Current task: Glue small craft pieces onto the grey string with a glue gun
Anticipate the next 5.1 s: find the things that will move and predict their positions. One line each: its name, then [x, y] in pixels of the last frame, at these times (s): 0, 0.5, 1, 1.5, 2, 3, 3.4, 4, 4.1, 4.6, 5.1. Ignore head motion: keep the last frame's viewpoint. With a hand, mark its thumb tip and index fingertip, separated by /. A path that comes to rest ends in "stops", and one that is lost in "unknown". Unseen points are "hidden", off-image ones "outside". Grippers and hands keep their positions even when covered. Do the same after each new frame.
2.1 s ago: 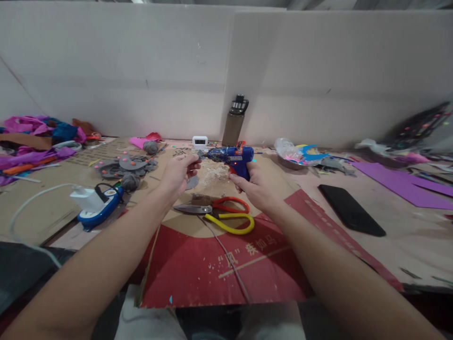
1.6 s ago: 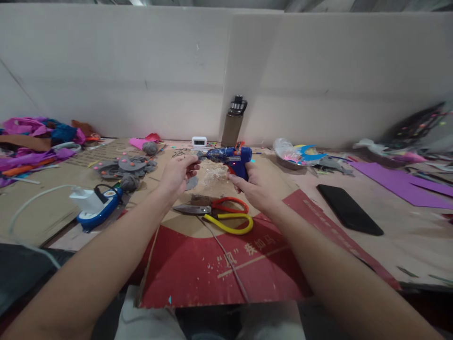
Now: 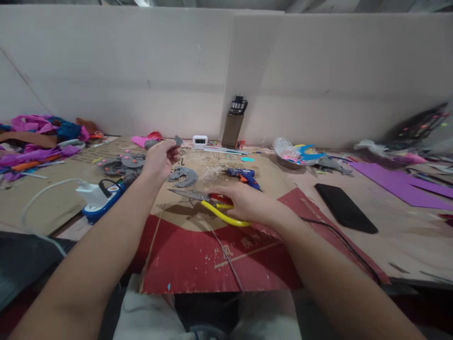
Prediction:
scissors with yellow and red handles: [208, 201] [223, 194] [227, 168] [223, 170] [223, 170] [223, 170] [224, 171] [239, 156] [238, 156] [241, 156] [248, 156]
small grey felt piece: [178, 141] [176, 140] [196, 149] [201, 156] [203, 156] [204, 156] [205, 157] [207, 156] [207, 155] [218, 169] [227, 171]
left hand: [177, 144]/[175, 144] [174, 143]/[171, 143] [192, 152]/[191, 152] [201, 156]/[198, 156] [205, 159]/[203, 157] [206, 158]/[200, 159] [206, 158]/[201, 158] [204, 157]/[200, 158] [204, 156]/[202, 157] [218, 167]/[214, 173] [226, 171]/[224, 176]
right hand: [222, 207]/[208, 192] [236, 196]/[219, 186] [230, 178]/[225, 165] [227, 182]/[224, 167] [225, 181]/[223, 167] [226, 180]/[222, 168] [225, 180]/[222, 168] [230, 165]/[229, 162] [228, 167]/[229, 160] [226, 168]/[228, 156] [231, 167]/[233, 155]

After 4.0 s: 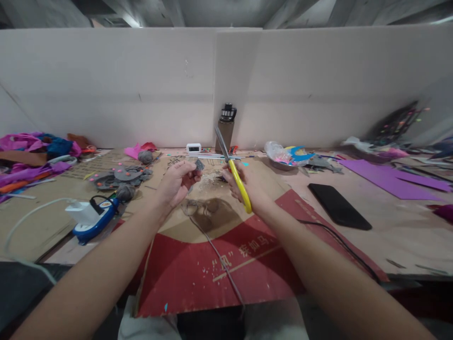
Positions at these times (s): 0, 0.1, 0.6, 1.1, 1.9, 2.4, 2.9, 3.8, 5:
scissors with yellow and red handles: [231, 163] [229, 164] [232, 164] [239, 164] [221, 176] [219, 176] [218, 178] [217, 181] [235, 162]
small grey felt piece: [200, 165] [199, 164] [211, 177] [221, 179] [198, 169] [194, 169] [193, 166] [195, 164] [216, 178]
left hand: [197, 167]/[193, 168] [196, 166]/[194, 167] [211, 176]/[207, 182] [218, 179]/[218, 185] [197, 167]/[197, 167] [195, 166]/[195, 166] [193, 165]/[193, 166] [193, 164]/[194, 165] [216, 177]/[215, 180]
right hand: [223, 173]/[222, 170] [221, 175]/[222, 168] [218, 176]/[220, 164] [224, 175]/[225, 162] [222, 186]/[220, 171] [221, 189]/[218, 173] [222, 188]/[219, 173] [223, 189]/[218, 177] [220, 176]/[226, 165]

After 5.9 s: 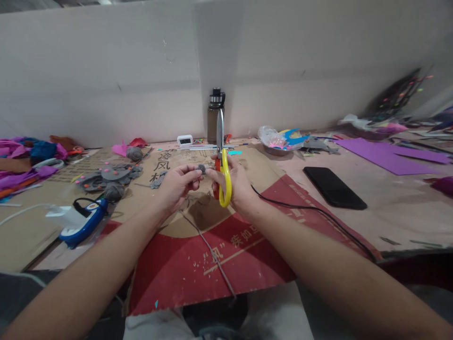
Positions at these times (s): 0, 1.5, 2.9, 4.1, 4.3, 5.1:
scissors with yellow and red handles: [222, 155] [216, 157] [201, 172] [201, 173] [200, 173] [209, 164]
small grey felt piece: [202, 169] [202, 175] [185, 163] [184, 164] [184, 164] [181, 160]
left hand: [205, 172]/[200, 173] [205, 174]/[201, 176] [187, 164]/[183, 166] [186, 165]/[184, 166] [186, 165]/[184, 165] [187, 163]/[180, 165]
right hand: [206, 168]/[214, 158] [201, 174]/[209, 158] [194, 186]/[195, 181] [194, 186]/[195, 183] [194, 187]/[196, 183] [201, 173]/[202, 169]

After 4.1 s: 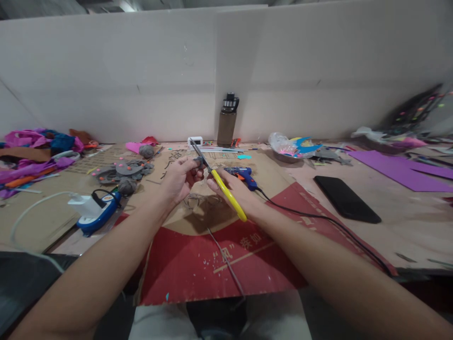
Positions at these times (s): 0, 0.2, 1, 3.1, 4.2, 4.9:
scissors with yellow and red handles: [214, 173] [214, 173] [223, 165] [256, 155] hidden [213, 176]
small grey felt piece: [199, 162] [199, 163] [197, 159] [232, 162] [186, 152] [191, 158]
left hand: [201, 164]/[198, 165] [201, 164]/[199, 164] [202, 162]/[195, 164] [187, 156]/[186, 165] [188, 152]/[182, 152] [191, 158]/[187, 158]
right hand: [207, 185]/[208, 182] [207, 185]/[208, 182] [215, 172]/[214, 169] [237, 157]/[241, 151] unknown

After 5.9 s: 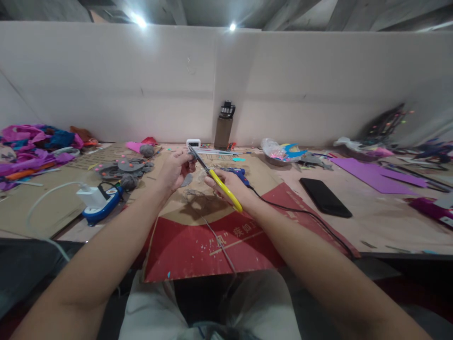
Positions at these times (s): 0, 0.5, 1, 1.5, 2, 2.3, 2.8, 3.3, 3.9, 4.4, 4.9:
scissors with yellow and red handles: [212, 173] [211, 173] [212, 171] [212, 171] [212, 172] [212, 172] [216, 169] [216, 170] [217, 164] [214, 170] [217, 169]
right hand: [204, 182]/[208, 184] [205, 183]/[208, 184] [206, 181]/[212, 181] [205, 178]/[210, 184] [205, 181]/[210, 184] [204, 180]/[210, 184] [208, 172]/[211, 180] [207, 178]/[214, 183] [209, 173]/[214, 163] [209, 179]/[214, 165] [220, 178]/[218, 166]

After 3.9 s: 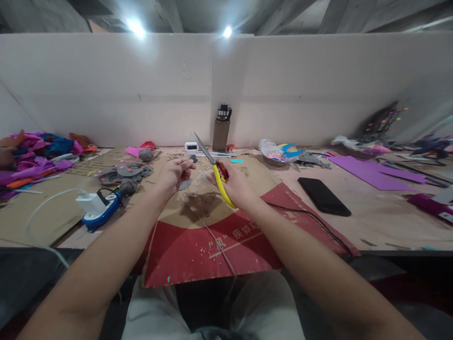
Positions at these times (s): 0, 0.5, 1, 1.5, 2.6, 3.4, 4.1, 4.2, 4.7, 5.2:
right hand: [207, 176]/[211, 166] [207, 182]/[212, 168] [218, 181]/[216, 169] [220, 181]/[216, 170] [214, 181]/[214, 171] [206, 183]/[212, 171] stops

